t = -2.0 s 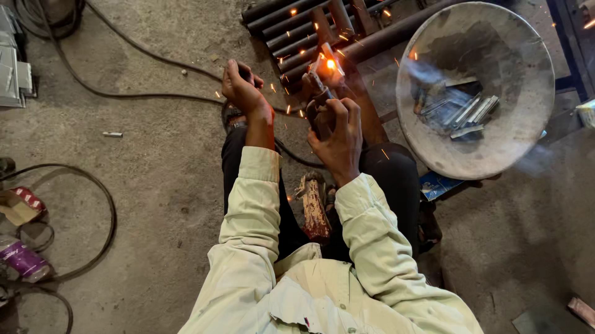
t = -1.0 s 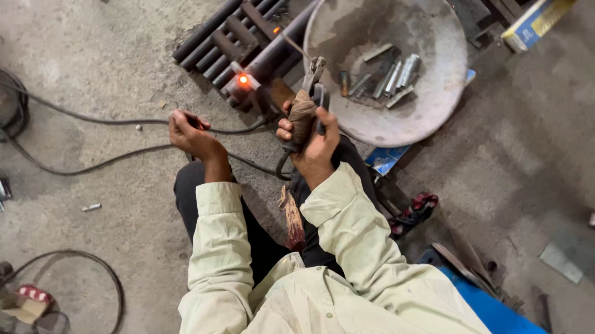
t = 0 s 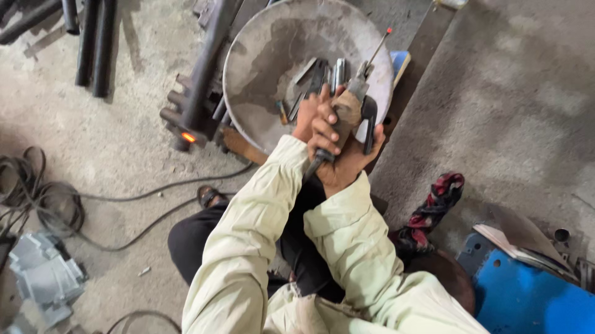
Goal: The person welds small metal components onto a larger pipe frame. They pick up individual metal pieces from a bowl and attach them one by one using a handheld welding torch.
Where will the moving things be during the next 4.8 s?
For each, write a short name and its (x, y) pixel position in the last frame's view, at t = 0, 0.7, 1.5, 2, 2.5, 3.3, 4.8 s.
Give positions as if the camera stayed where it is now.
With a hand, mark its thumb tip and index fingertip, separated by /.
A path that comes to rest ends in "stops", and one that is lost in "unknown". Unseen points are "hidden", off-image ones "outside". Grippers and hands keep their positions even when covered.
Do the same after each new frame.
handheld welding torch (electrode holder): (345, 113) (346, 104) (347, 101) (343, 106) (339, 105) (268, 159) (280, 160)
small metal strip: hidden (300, 85) (255, 119) (312, 76) hidden hidden hidden
small silver metal bar: hidden hidden hidden hidden hidden (224, 215) (234, 194)
left hand: (336, 102)/(335, 101) (294, 89)/(292, 84) (249, 123)/(248, 112) (295, 80)/(282, 65) (289, 97)/(285, 87) (230, 216)/(233, 212) (246, 198)/(250, 197)
right hand: (383, 128)/(341, 90) (383, 115)/(341, 85) (382, 107)/(343, 84) (376, 109)/(338, 88) (373, 110)/(333, 91) (285, 149)/(258, 149) (278, 171)/(276, 155)

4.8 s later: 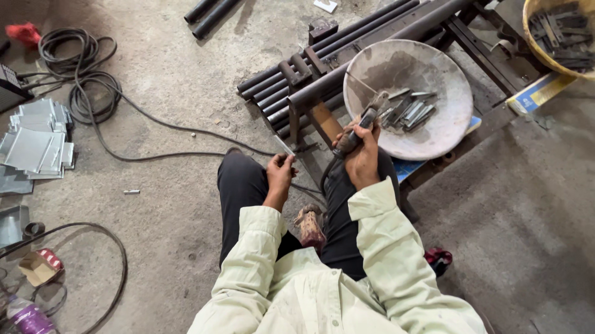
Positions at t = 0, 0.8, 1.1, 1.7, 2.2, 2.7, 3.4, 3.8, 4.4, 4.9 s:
handheld welding torch (electrode holder): (364, 122) (349, 113) (335, 115) (309, 117) (299, 118) (296, 117) (301, 113) (301, 114) (294, 118) (293, 119)
small silver metal bar: (284, 147) (299, 113) (297, 113) (288, 106) (283, 106) (287, 109) (286, 106) (286, 107) (291, 111) (291, 112)
left hand: (291, 155)/(292, 157) (301, 123)/(302, 125) (303, 123)/(303, 123) (291, 115)/(295, 116) (287, 115)/(289, 116) (290, 118)/(293, 118) (290, 116)/(293, 116) (289, 116)/(293, 116) (294, 120)/(296, 120) (293, 120)/(296, 120)
right hand: (359, 129)/(361, 120) (337, 120)/(352, 109) (327, 112)/(338, 112) (293, 124)/(322, 108) (281, 129)/(312, 112) (277, 128)/(305, 109) (285, 120)/(316, 109) (283, 124)/(314, 107) (276, 133)/(302, 107) (276, 135)/(301, 108)

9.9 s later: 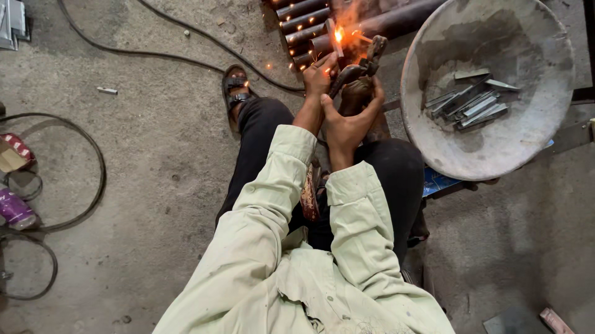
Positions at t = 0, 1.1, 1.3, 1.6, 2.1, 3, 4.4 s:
handheld welding torch (electrode holder): (357, 88) (356, 90) (357, 89) (354, 89) (353, 87) (351, 83) (343, 93)
small silver metal bar: (335, 39) (351, 43) stops
left hand: (334, 56)/(336, 53) (250, 17)/(263, 31) (252, 19)/(265, 31) (252, 17)/(265, 33) (253, 16)/(266, 32) (259, 12)/(272, 25) (230, 28)/(245, 39)
right hand: (324, 96)/(374, 75) (327, 95)/(374, 75) (327, 95)/(372, 73) (324, 96)/(370, 70) (324, 96)/(368, 72) (324, 95)/(367, 74) (343, 112)/(353, 82)

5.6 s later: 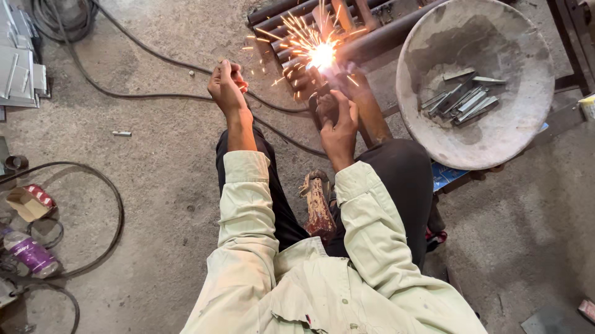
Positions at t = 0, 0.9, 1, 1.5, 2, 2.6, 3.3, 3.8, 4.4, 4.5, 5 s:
handheld welding torch (electrode holder): (325, 104) (323, 102) (323, 102) (325, 103) (318, 102) (325, 104) (326, 106) (321, 102) (326, 104) (323, 103) (345, 103)

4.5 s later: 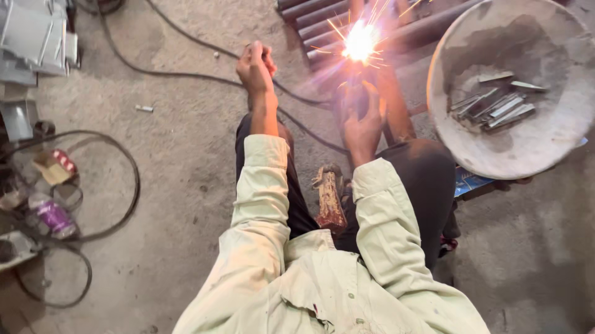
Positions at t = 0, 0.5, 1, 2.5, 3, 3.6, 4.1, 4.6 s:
handheld welding torch (electrode holder): (353, 95) (377, 96) (405, 97) (559, 182) (550, 178) (545, 178) (540, 174) (545, 169)
small flat metal bar: hidden hidden (493, 78) (493, 78) (493, 78) (493, 78) (496, 77) (518, 70)
left hand: (252, 40)/(264, 52) (251, 39)/(265, 51) (253, 37)/(266, 51) (492, 136)/(510, 100) (475, 127)/(506, 122) (478, 102)/(489, 91) (484, 100)/(482, 94) (520, 84)/(510, 83)
right hand: (352, 106)/(363, 83) (349, 109)/(364, 80) (419, 103)/(415, 82) (584, 205)/(571, 179) (577, 201)/(560, 176) (571, 200)/(553, 171) (568, 197)/(549, 168) (571, 191)/(550, 162)

